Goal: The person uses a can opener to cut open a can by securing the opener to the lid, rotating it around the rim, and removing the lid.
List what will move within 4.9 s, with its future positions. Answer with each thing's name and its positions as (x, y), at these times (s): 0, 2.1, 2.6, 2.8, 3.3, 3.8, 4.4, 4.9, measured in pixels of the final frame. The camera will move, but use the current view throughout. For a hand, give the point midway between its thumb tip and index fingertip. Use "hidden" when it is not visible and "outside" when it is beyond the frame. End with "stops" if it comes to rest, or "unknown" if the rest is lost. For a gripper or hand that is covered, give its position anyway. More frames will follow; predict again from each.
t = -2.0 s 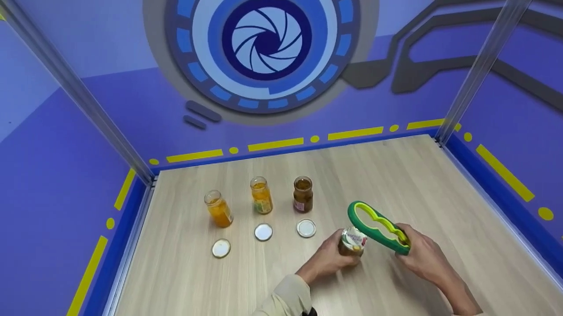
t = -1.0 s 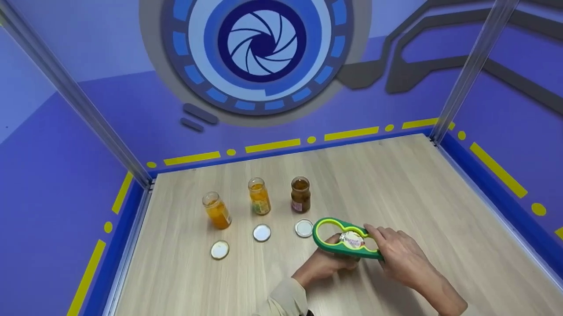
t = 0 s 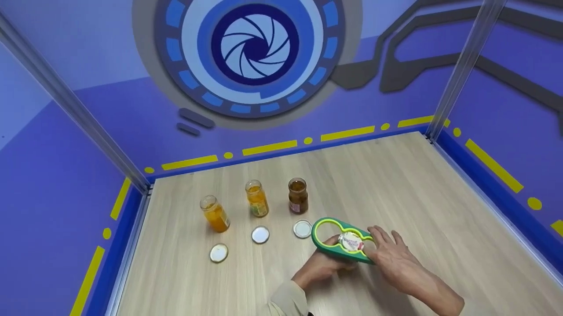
green jar opener: (347, 240) (346, 258) (347, 276) (347, 282) (360, 255) (390, 229) (403, 224) (407, 223)
glass jar of yellow-brown sauce: hidden hidden hidden hidden (344, 292) (339, 278) (341, 251) (346, 233)
jar lid with printed top and white underside: (351, 241) (349, 258) (352, 276) (351, 281) (363, 256) (394, 231) (406, 226) (410, 225)
left hand: (356, 250) (358, 270) unknown
right hand: (376, 260) (376, 270) (374, 276) (373, 279) (379, 261) (404, 243) (416, 240) (420, 240)

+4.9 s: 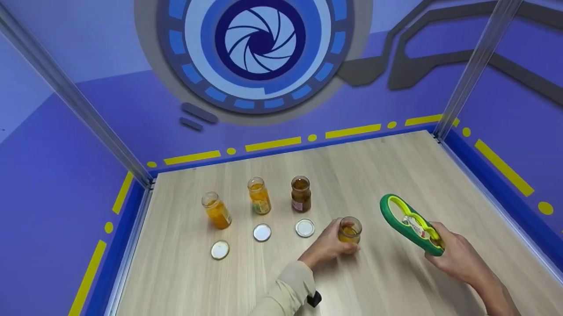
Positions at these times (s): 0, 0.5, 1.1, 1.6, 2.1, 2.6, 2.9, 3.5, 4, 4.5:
green jar opener: (413, 225) (415, 225) (417, 226) (417, 227) (413, 227) (407, 226) (403, 225) (387, 229) (378, 236) (366, 243)
glass jar of yellow-brown sauce: (349, 233) (349, 212) (345, 197) (345, 189) stops
jar lid with printed top and white underside: (415, 226) (418, 226) (419, 228) (420, 229) (416, 228) (410, 228) (405, 227) (390, 230) (380, 237) (369, 245)
left hand: (358, 238) (356, 215) (350, 200) (345, 197) (346, 199) (363, 219) (369, 226) (368, 233) (366, 239) (362, 241)
right hand: (425, 243) (426, 243) (428, 244) (429, 245) (425, 245) (420, 244) (416, 243) (401, 244) (390, 248) (381, 255)

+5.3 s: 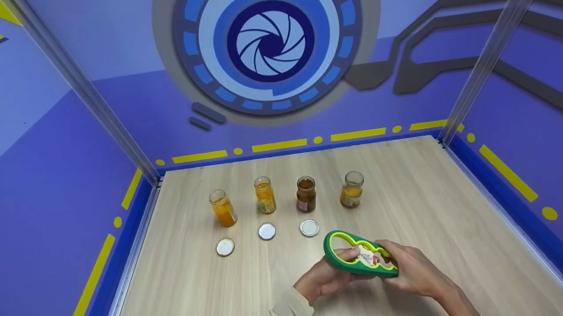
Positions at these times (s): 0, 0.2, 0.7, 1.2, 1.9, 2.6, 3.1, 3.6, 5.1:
green jar opener: (362, 255) (360, 257) (359, 260) (360, 262) (362, 255) (385, 237) (400, 229) (412, 226) (422, 225)
jar lid with printed top and white underside: (367, 256) (365, 259) (363, 260) (363, 263) (355, 262) (342, 257) (342, 239) (351, 221) (357, 224)
left hand: (367, 248) (368, 251) (370, 258) (369, 260) (359, 252) (345, 249) (347, 233) (359, 224) (363, 224)
right hand: (376, 263) (375, 264) (374, 266) (373, 267) (376, 264) (401, 250) (416, 248) (427, 247) (436, 245)

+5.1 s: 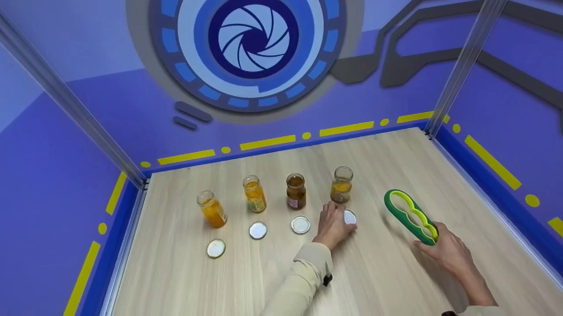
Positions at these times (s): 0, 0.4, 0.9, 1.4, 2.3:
right hand: (425, 236) (427, 232) (431, 233) (431, 235) (417, 219)

